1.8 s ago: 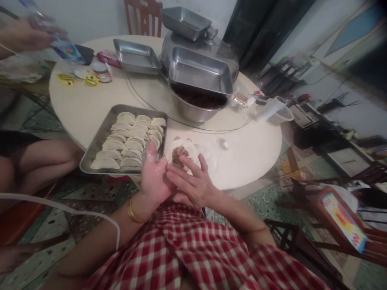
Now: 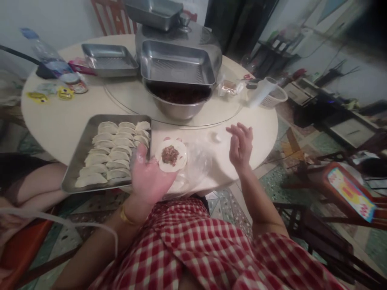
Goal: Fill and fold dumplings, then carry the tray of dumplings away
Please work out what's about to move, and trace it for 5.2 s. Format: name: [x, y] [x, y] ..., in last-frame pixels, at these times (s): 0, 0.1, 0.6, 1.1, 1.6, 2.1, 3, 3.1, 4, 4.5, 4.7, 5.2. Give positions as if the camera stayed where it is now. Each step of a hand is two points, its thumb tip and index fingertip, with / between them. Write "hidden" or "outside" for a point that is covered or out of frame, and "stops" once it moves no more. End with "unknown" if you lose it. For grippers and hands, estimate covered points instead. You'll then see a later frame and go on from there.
meat-filled dumpling: [171, 155] [172, 155] [168, 158] [171, 163] [176, 167] [178, 176] [178, 164] [176, 166] [174, 175] [174, 178] [173, 174] [171, 172]
left hand: [144, 143]/[169, 136] [145, 142]/[171, 136] [143, 146]/[170, 138] [152, 150]/[173, 143] [166, 152]/[183, 143] [181, 167]/[188, 159] [178, 166]/[174, 148] [177, 165]/[172, 147] [173, 173]/[178, 171] [172, 175]/[176, 171] [167, 174]/[170, 170] [167, 171]/[170, 174]
right hand: [232, 138]/[227, 127] [216, 162]/[207, 148] [180, 197]/[171, 186] [189, 172]/[183, 172] [182, 181]/[180, 181] [184, 190]/[182, 186] [180, 171]/[180, 153] [179, 172]/[173, 160] [182, 174]/[177, 165] [183, 170]/[177, 169] [185, 165]/[178, 167] [177, 168]/[171, 170]

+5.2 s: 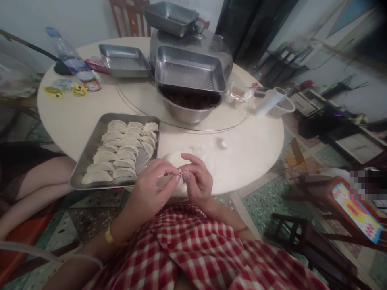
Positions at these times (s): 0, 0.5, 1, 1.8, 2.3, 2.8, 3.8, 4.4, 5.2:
meat-filled dumpling: [178, 176] [179, 174] [176, 173] [178, 175] [174, 181] [172, 181] [168, 182] [164, 181] [157, 175]
left hand: [175, 175]/[178, 178] [174, 172]/[177, 173] [170, 170]/[172, 171] [167, 173]/[172, 169] [168, 178]/[172, 180] [166, 176]/[169, 177] [162, 182]/[166, 182] [159, 180]/[161, 184] [161, 174]/[166, 165]
right hand: [186, 173]/[179, 174] [186, 169]/[179, 172] [183, 175]/[177, 165] [182, 173]/[179, 165] [181, 174]/[174, 171] [176, 182]/[171, 179] [174, 181]/[169, 178] [170, 181]/[164, 179] [160, 172]/[147, 162]

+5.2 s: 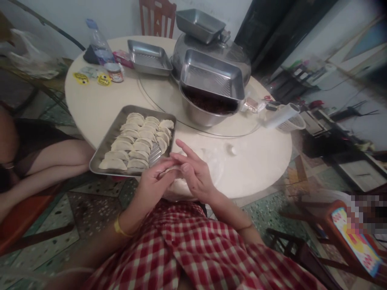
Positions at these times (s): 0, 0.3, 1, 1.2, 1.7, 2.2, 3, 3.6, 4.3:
meat-filled dumpling: [174, 170] [170, 167] [177, 168] [180, 170] [181, 173] [181, 171] [181, 173] [184, 172] [186, 169]
left hand: [177, 170]/[180, 162] [164, 162]/[167, 159] [182, 168]/[177, 163] [181, 169]/[179, 167] [183, 176]/[182, 173] [184, 170]/[181, 170] [187, 175]/[184, 169] [186, 174]/[183, 170] [187, 171]/[184, 170]
right hand: [181, 167]/[168, 156] [184, 167]/[175, 153] [194, 171]/[188, 167] [196, 172]/[190, 169] [195, 169]/[193, 172] [198, 179]/[194, 177] [192, 177]/[194, 174] [198, 183]/[198, 179] [200, 170]/[198, 169]

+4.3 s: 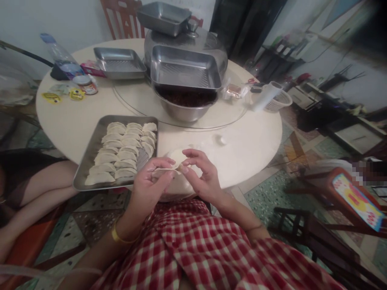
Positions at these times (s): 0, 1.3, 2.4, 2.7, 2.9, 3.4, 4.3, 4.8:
meat-filled dumpling: [170, 170] [177, 172] [185, 173] [184, 170] [182, 170] [182, 171] [175, 167] [155, 183]
left hand: [172, 172]/[170, 170] [176, 171]/[176, 169] [180, 168]/[179, 171] [178, 165]/[179, 160] [179, 167]/[179, 160] [178, 168]/[175, 167] [171, 164]/[169, 163] [152, 179]/[153, 176]
right hand: [184, 168]/[182, 167] [185, 174]/[185, 169] [178, 178]/[175, 158] [186, 169]/[177, 156] [185, 169]/[176, 152] [182, 169]/[175, 155] [174, 170]/[172, 152] [158, 186]/[156, 169]

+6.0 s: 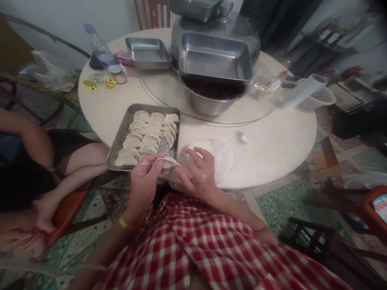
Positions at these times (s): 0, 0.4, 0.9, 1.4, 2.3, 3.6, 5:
meat-filled dumpling: [168, 163] [170, 164] [173, 166] [175, 166] [173, 165] [166, 149] [164, 154]
left hand: [163, 159]/[164, 157] [165, 160]/[165, 158] [172, 164]/[172, 162] [172, 164]/[172, 161] [176, 164]/[173, 164] [166, 148]/[169, 152] unknown
right hand: [178, 170]/[179, 166] [175, 172]/[180, 164] [181, 168]/[178, 170] [178, 171]/[180, 160] [181, 166]/[177, 163] [204, 160]/[201, 154] [250, 162]/[248, 155]

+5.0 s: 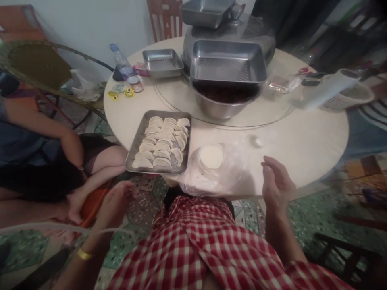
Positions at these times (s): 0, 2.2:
meat-filled dumpling: [177, 157] [274, 182]
metal tray of dumplings: [161, 143] [317, 156]
right hand: [265, 168]/[264, 160] [357, 280]/[357, 269]

